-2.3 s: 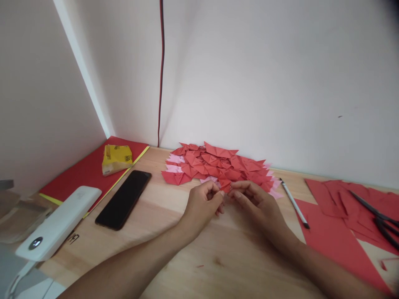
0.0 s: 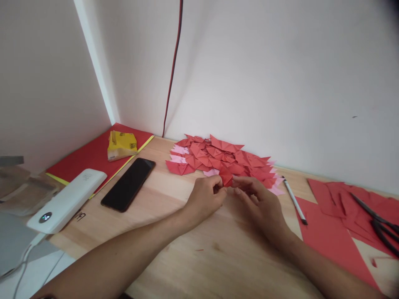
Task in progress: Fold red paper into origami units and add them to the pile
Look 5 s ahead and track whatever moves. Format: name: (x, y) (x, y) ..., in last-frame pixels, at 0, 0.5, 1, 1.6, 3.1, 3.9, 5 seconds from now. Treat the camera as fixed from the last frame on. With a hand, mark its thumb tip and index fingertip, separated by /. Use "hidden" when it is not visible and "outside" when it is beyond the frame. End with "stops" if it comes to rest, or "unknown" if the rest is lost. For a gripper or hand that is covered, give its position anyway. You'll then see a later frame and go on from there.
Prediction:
left hand: (222, 191)/(220, 196) (229, 186)/(222, 191) (224, 189)/(221, 196) (229, 190)/(224, 196) (230, 190)/(226, 199) (231, 190)/(230, 193) (226, 193)/(225, 199)
right hand: (237, 190)/(234, 180) (237, 189)/(233, 181) (237, 189)/(234, 182) (238, 189)/(237, 187) (236, 191)/(237, 188) (238, 192)/(240, 195) (238, 194)/(236, 194)

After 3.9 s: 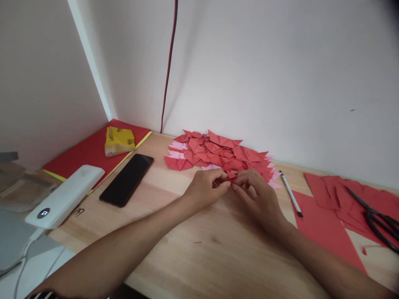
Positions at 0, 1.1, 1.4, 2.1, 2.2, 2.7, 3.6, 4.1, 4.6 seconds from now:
left hand: (229, 185)/(227, 188) (224, 188)/(223, 193) (227, 185)/(228, 188) (228, 184)/(229, 188) (228, 184)/(228, 188) (228, 185)/(228, 188) (225, 183)/(228, 185) (227, 178)/(228, 185) (227, 174)/(227, 182)
right hand: (236, 186)/(238, 189) (236, 188)/(234, 188) (237, 184)/(238, 188) (235, 186)/(233, 185) (235, 186)/(233, 185) (236, 187)/(231, 186) (237, 191)/(227, 188) (236, 190)/(227, 186) (239, 181)/(238, 190)

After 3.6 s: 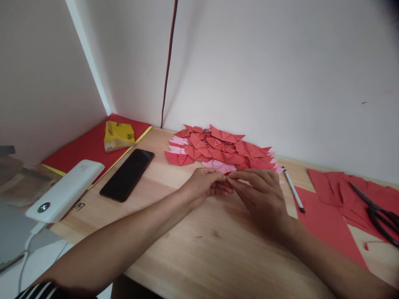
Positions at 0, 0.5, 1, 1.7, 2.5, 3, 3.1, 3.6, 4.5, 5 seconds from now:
red origami paper piece: (227, 175) (228, 175) (232, 173) stops
left hand: (227, 178)/(229, 181) (229, 173)/(230, 180) (229, 169)/(229, 177) (232, 179)/(229, 184) stops
right hand: (238, 186)/(229, 183) (237, 185)/(229, 182) (241, 176)/(240, 185) (234, 183)/(237, 187) stops

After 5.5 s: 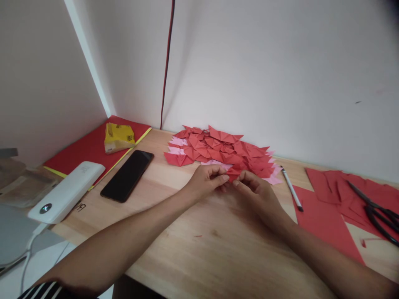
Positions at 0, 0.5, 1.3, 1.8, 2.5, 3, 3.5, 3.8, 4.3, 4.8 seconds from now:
red origami paper piece: (233, 174) (235, 174) (235, 174) (233, 173) (236, 169) (236, 167) (233, 167) (233, 167) (226, 166) (223, 166)
left hand: (232, 178)/(227, 183) (232, 179)/(228, 184) (232, 179)/(227, 185) (221, 179)/(221, 183) (230, 176)/(225, 171) (222, 168)/(220, 169) (218, 159)/(214, 162) (218, 159)/(213, 162) (211, 158)/(208, 160) (207, 159)/(204, 159)
right hand: (234, 181)/(237, 188) (234, 181)/(235, 187) (234, 183)/(232, 185) (242, 173)/(238, 184) (239, 173)/(238, 179) (240, 172)/(238, 178) (240, 172)/(238, 181) (238, 172)/(237, 182) (241, 171)/(238, 173) (241, 171)/(241, 172)

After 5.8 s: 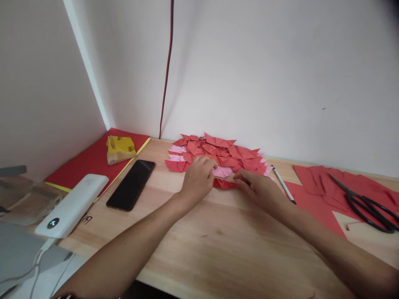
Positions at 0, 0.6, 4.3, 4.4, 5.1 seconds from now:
red origami paper piece: (223, 184) (226, 185) (229, 185) (229, 185) (237, 191)
left hand: (208, 172)/(218, 172) (221, 178)/(226, 178) (223, 184)/(223, 185) (224, 183)/(223, 185) (233, 192)/(236, 190)
right hand: (240, 181)/(237, 183) (302, 173)/(298, 171) (294, 218)/(293, 231) (291, 204)/(287, 215) (244, 185)/(236, 176)

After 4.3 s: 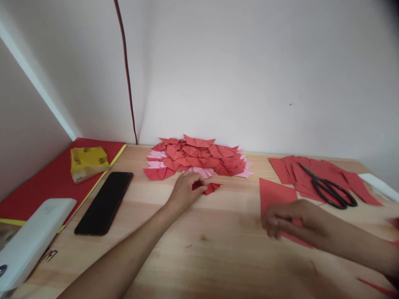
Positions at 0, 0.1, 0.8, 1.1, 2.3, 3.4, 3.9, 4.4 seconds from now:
red origami paper piece: (211, 189) (211, 188) (219, 195) (218, 192) (214, 187) stops
left hand: (205, 188)/(205, 190) (206, 188)/(205, 190) (215, 197)/(217, 195) (213, 195)/(215, 187) (203, 186)/(207, 181) (209, 188)/(208, 190) (205, 187)/(204, 189) (205, 187)/(205, 188)
right hand: (270, 217)/(270, 228) (267, 203)/(264, 213) (224, 189)/(217, 180) (223, 192)/(214, 182) (226, 186)/(220, 182) (224, 188)/(216, 183) (224, 188)/(218, 183) (223, 187)/(223, 185)

